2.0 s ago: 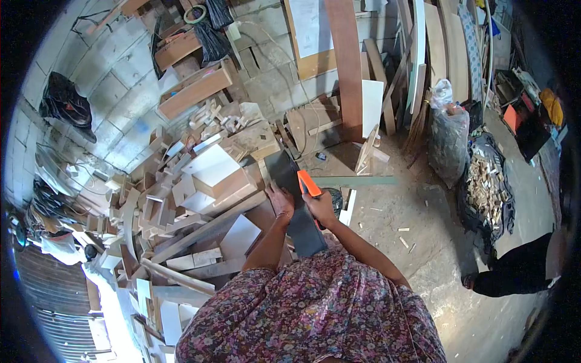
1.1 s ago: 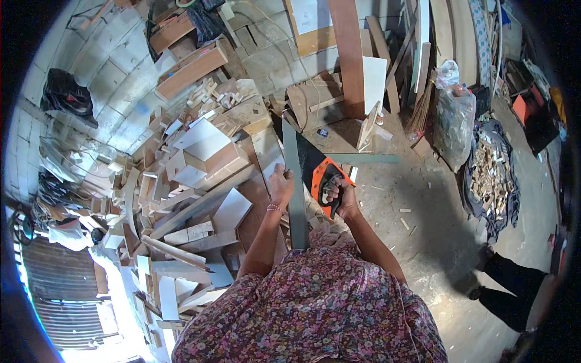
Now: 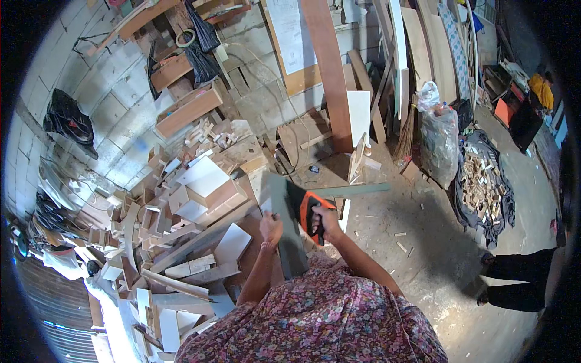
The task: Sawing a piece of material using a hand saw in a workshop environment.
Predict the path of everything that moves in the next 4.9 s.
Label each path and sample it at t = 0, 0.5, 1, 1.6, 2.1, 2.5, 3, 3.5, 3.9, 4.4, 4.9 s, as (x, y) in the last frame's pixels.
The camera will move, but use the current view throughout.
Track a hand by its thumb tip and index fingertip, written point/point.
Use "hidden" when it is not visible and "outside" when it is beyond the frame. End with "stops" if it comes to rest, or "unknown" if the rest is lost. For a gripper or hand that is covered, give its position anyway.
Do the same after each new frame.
hand saw with orange handle: (304, 205) (303, 205) (303, 206) (303, 203) (288, 192) (283, 193) (281, 189) (290, 183) (283, 183) stops
dark gray-green board: (287, 225) (287, 224) (286, 225) (287, 227) (287, 224) (287, 222) (286, 219) (293, 210) (290, 210) (287, 216) (289, 212)
left hand: (277, 214)/(272, 214) (276, 216)/(272, 216) (276, 218)/(272, 219) (277, 218)/(274, 219) (274, 216)/(270, 218) (280, 220)/(270, 215) (276, 217)/(270, 212) (283, 198)/(280, 197) (284, 193)/(277, 182) (285, 194)/(276, 186) (280, 191)/(274, 179)
right hand: (314, 207)/(320, 214) (309, 208)/(314, 212) (305, 207)/(307, 209) (305, 205)/(309, 210) (284, 204)/(289, 207) (279, 206)/(287, 207) (277, 200)/(286, 204) (290, 193)/(295, 195) (287, 194)/(292, 198) (281, 199)/(289, 197) (287, 194)/(294, 195)

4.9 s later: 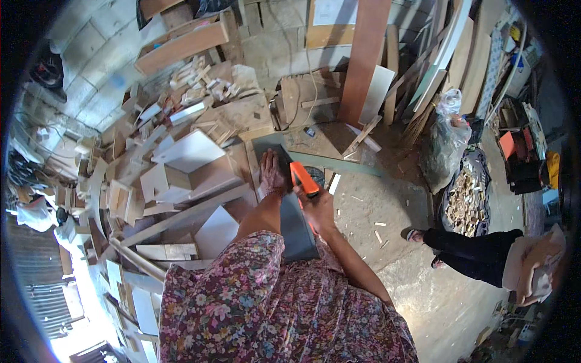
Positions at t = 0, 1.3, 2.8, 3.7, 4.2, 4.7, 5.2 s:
hand saw with orange handle: (296, 172) (299, 185) (292, 181) (298, 188) (298, 186) (299, 187) (300, 191)
left hand: (279, 170)/(274, 153) (282, 166)/(278, 153) (277, 177)/(271, 165) unknown
right hand: (296, 191)/(302, 191) (301, 208)/(306, 207) (289, 204)/(295, 201) (297, 210)/(301, 206) (296, 209)/(301, 206) (297, 210)/(301, 205) (303, 215)/(306, 213)

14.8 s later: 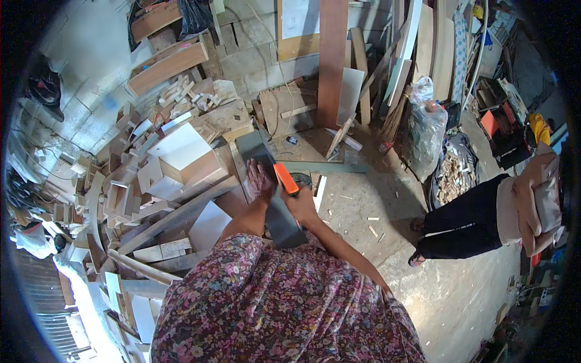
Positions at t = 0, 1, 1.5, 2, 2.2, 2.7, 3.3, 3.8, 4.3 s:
hand saw with orange handle: (279, 171) (286, 181) (282, 175) (281, 179) (286, 181) (282, 170) (281, 175) (290, 187) (280, 174)
right hand: (283, 189)/(288, 193) (293, 203)/(297, 205) (281, 191)/(286, 194) (282, 201)/(286, 207) (288, 203)/(292, 207) (280, 188)/(284, 192) (283, 194)/(287, 199) (295, 208)/(301, 214) (282, 192)/(285, 196)

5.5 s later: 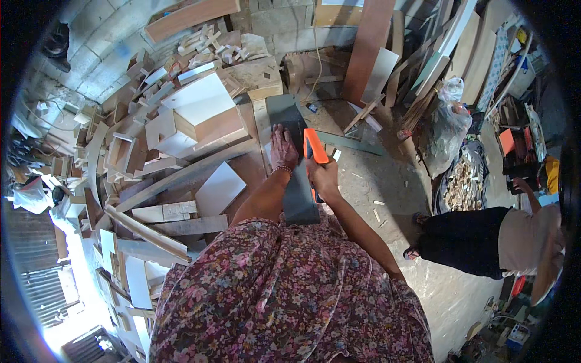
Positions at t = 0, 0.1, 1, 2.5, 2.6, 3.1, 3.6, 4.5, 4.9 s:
hand saw with orange handle: (310, 143) (308, 146) (307, 143) (306, 137) (306, 138) (304, 138) (303, 138) (303, 136) (310, 157)
left hand: (288, 142)/(284, 129) (287, 143)/(283, 130) (284, 143)/(280, 130) (285, 142)/(279, 130) (287, 142)/(280, 130) (286, 142)/(279, 130) (283, 145)/(277, 131) (283, 135)/(279, 117) (280, 137)/(277, 118)
right hand: (307, 163)/(309, 168) (308, 165)/(312, 171) (304, 163)/(306, 166) (307, 154)/(310, 163) (307, 154)/(310, 162) (300, 157)/(305, 164) (301, 159)/(305, 162) (303, 155)/(312, 152) (315, 177)/(322, 173)

